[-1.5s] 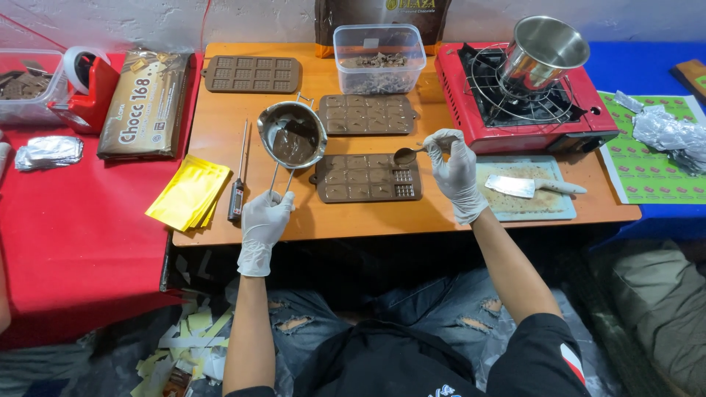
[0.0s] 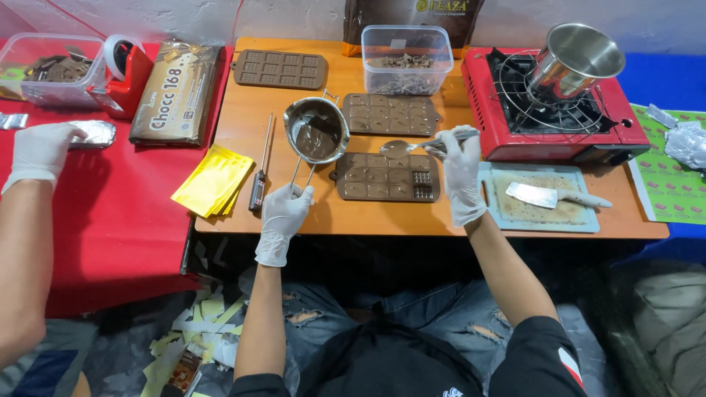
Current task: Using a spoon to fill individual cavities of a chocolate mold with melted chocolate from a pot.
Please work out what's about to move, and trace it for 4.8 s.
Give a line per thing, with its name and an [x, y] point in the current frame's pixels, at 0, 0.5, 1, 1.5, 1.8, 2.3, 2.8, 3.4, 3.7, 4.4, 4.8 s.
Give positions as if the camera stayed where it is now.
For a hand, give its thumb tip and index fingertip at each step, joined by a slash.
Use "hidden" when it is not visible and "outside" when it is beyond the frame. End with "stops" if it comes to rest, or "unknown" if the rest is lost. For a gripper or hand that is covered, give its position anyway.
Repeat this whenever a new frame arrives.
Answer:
metal spoon: [421, 146] [346, 141] [344, 146] [341, 144] [336, 143] [345, 137] [440, 156] [459, 175] [457, 177] [457, 181] [463, 175]
right hand: [442, 130]/[452, 132] [357, 129]/[361, 128] [353, 133]/[356, 133] [353, 130]/[356, 130] [347, 128]/[352, 127] [363, 123]/[377, 124] [465, 143]/[477, 146] [476, 169]/[482, 173] [471, 178]/[479, 182] [466, 179]/[475, 184] [485, 170]/[496, 171]

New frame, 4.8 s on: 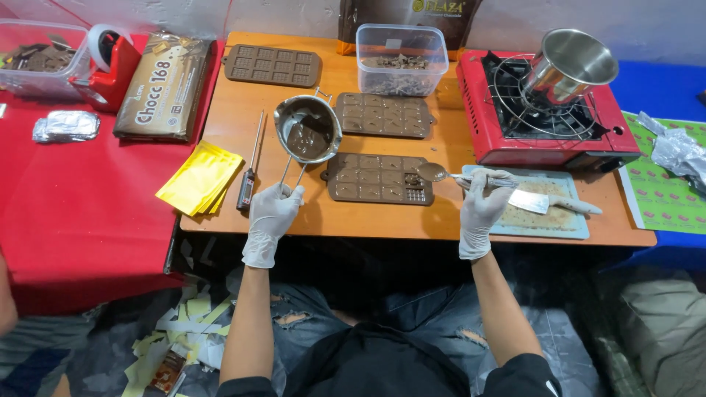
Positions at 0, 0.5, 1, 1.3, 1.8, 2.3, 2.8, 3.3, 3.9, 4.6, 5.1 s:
metal spoon: [458, 176] [413, 148] [348, 131] [336, 134] [331, 139] [345, 133] [419, 142] [455, 176] [451, 183] stops
right hand: [480, 171]/[490, 173] [434, 139]/[447, 143] [361, 120]/[375, 116] [348, 126]/[354, 126] [341, 123]/[347, 122] [363, 115]/[372, 116] [439, 130]/[456, 130] [470, 173]/[468, 181] [460, 182]/[468, 192] [460, 178]/[462, 186] [456, 179]/[458, 189]

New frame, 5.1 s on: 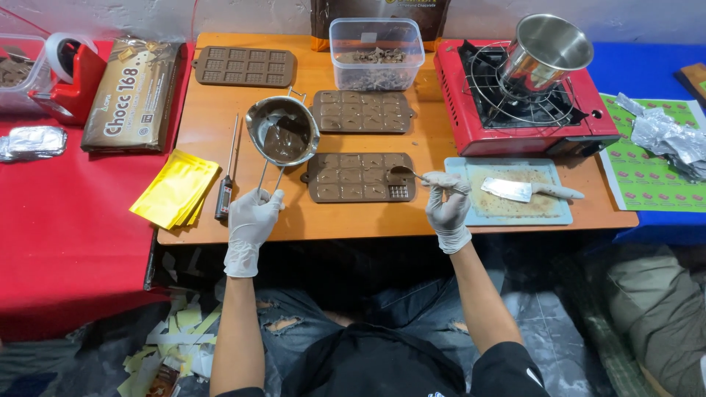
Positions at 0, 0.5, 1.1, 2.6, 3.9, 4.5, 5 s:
right hand: [433, 175]/[436, 185] [432, 177]/[435, 186] [434, 176]/[437, 184] [438, 178]/[444, 174] [437, 164]/[448, 152] [428, 165]/[437, 154] [434, 164]/[439, 155]

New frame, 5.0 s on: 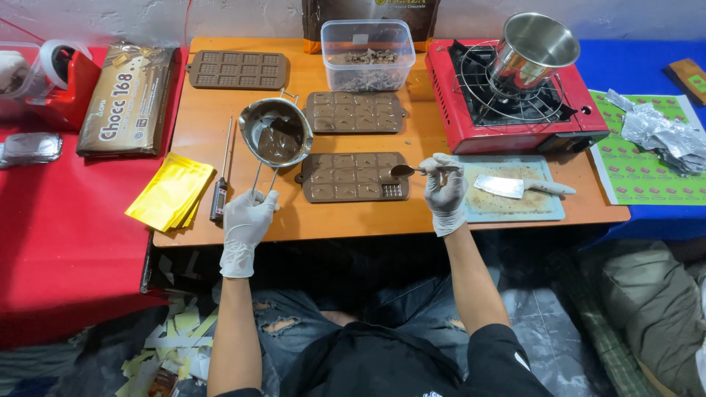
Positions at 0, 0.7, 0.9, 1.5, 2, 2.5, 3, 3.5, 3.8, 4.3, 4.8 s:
right hand: [427, 162]/[432, 154] [429, 163]/[432, 158] [427, 164]/[430, 162] [423, 161]/[426, 163] [425, 161]/[428, 164] [428, 165]/[429, 166] [425, 161]/[427, 164] [430, 159]/[433, 162] [430, 160]/[432, 163] stops

